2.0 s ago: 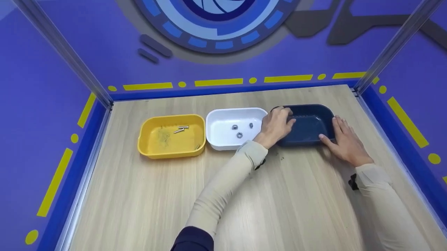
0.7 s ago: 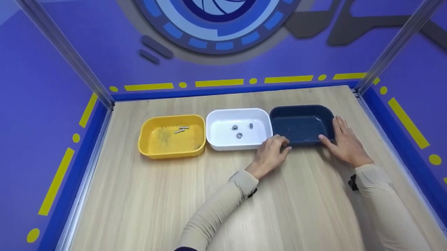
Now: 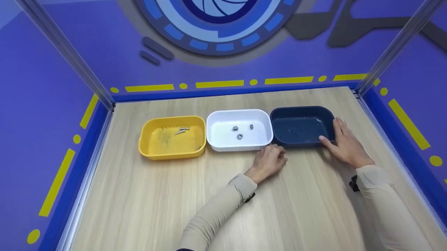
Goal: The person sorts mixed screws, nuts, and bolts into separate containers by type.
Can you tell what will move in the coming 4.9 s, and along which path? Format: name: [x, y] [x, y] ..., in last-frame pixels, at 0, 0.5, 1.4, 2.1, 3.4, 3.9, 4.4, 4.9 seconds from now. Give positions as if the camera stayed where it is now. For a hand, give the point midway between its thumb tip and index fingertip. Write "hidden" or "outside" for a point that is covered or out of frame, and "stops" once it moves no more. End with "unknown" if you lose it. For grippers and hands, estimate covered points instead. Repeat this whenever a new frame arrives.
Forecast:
left hand: [287, 158] [286, 162] [286, 162] [290, 159] [297, 144] [300, 139] [299, 132] [296, 122]

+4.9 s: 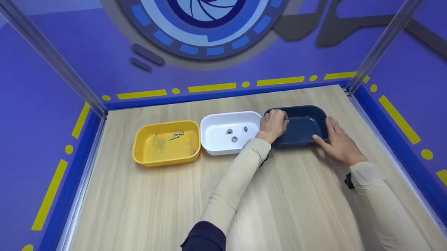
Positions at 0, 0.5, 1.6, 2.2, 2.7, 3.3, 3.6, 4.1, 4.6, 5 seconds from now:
left hand: [289, 122] [290, 121] [295, 126] [292, 129] [287, 138] [281, 146] [281, 150] [280, 156] [275, 159] [274, 160]

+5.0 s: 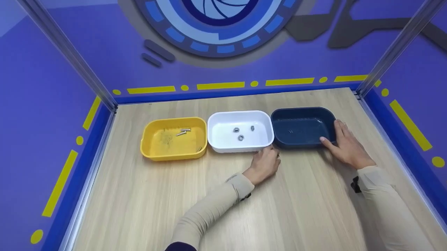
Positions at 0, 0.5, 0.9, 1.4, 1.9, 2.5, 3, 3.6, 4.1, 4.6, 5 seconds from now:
left hand: [279, 161] [281, 163] [283, 164] [284, 165] [285, 164] [290, 160] [294, 153] [302, 143] [309, 134] [307, 125] [306, 121]

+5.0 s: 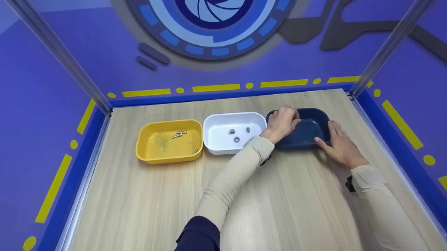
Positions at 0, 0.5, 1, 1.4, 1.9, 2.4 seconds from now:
left hand: [300, 122] [302, 120] [303, 120] [301, 119] [297, 123] [292, 130]

